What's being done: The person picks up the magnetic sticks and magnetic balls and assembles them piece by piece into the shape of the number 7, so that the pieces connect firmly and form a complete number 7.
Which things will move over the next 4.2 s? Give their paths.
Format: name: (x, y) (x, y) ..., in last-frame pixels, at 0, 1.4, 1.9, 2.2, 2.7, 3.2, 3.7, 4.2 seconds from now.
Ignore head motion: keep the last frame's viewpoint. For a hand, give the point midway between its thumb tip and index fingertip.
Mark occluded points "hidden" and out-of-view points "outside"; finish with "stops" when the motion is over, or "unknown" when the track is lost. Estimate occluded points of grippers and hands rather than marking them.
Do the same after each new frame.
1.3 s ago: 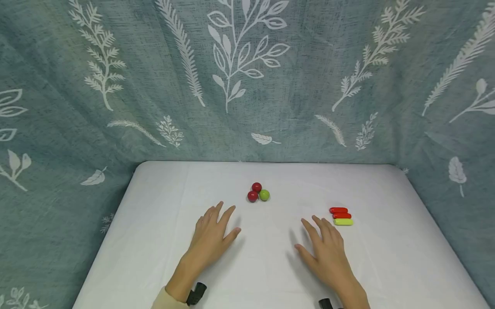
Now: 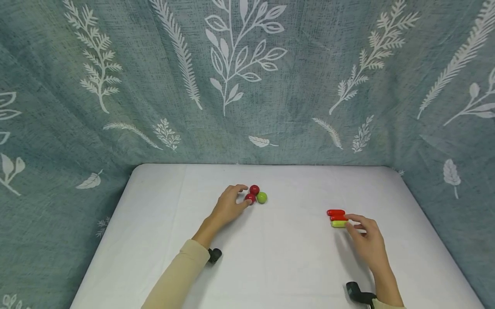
red magnetic ball: (250, 198) (249, 201) (245, 204) (236, 209) (223, 220) (220, 223) stops
yellow-green magnetic stick: (340, 224) (341, 226) (339, 228) (328, 228) (297, 224) (273, 223) (254, 221) (239, 222)
left hand: (255, 193) (256, 198) (252, 201) (244, 206) (231, 216) (228, 220) stops
right hand: (347, 217) (344, 225) (342, 226) (331, 225) (303, 223) (279, 222) (261, 220) (246, 220)

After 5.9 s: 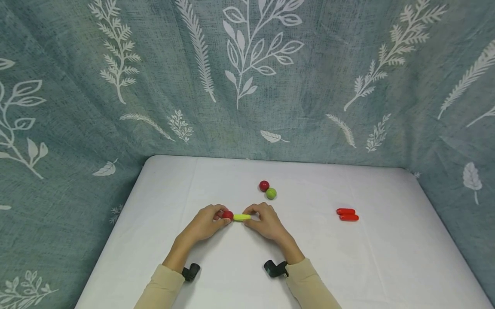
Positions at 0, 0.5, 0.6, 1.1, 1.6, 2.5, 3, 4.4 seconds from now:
green magnetic ball: (271, 193) (271, 193) (271, 193) (271, 193) (271, 193) (271, 194) (271, 194) (259, 218)
right hand: (250, 216) (250, 215) (250, 215) (264, 207) (278, 194) (276, 192) (276, 192) (264, 215)

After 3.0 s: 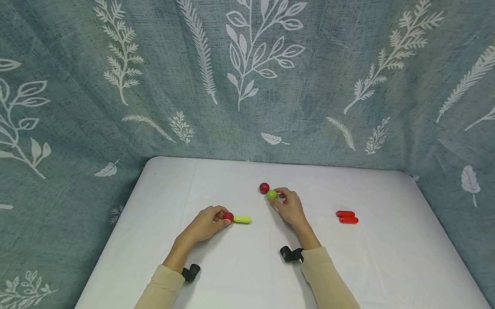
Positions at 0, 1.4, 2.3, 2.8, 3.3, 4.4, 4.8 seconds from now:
green magnetic ball: (271, 196) (260, 219) stops
right hand: (277, 193) (265, 217) (264, 218) (263, 218) (272, 215) (335, 220) (351, 217)

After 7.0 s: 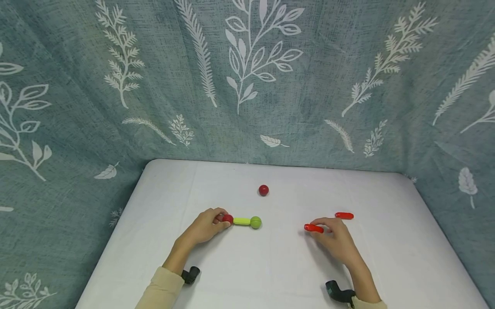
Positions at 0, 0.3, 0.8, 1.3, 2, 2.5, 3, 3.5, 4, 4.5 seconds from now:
red magnetic stick: (314, 228) (295, 232) (263, 241) (238, 249) (234, 252) stops
right hand: (314, 226) (297, 230) (266, 240) (243, 247) (238, 250) (236, 251) (242, 249) (267, 240) (302, 231) (331, 225)

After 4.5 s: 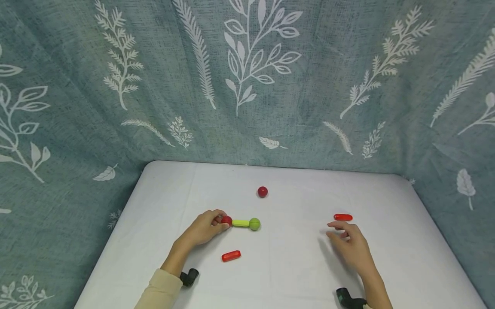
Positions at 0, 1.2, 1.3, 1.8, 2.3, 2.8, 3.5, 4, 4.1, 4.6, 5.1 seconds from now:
red magnetic stick: (343, 217) (342, 219) (342, 219) (339, 218) (320, 217) (298, 221) (277, 225) (260, 232) (258, 234) (249, 238) (250, 236)
right hand: (330, 226) (343, 216) (343, 216) (339, 215) (321, 214) (302, 216) (282, 222) (265, 229) (263, 231) (254, 235) (255, 234)

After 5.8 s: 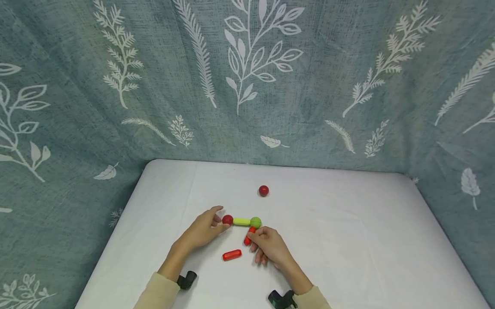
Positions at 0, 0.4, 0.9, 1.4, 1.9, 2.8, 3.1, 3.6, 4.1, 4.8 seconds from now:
red magnetic stick: (232, 255) (232, 255) (232, 255) (231, 254) (232, 253) (241, 250) (238, 252) (231, 255) stops
left hand: (233, 215) (235, 229) (243, 250) (242, 252) (243, 250) (248, 248) (246, 250) (238, 253) (237, 243) (239, 253)

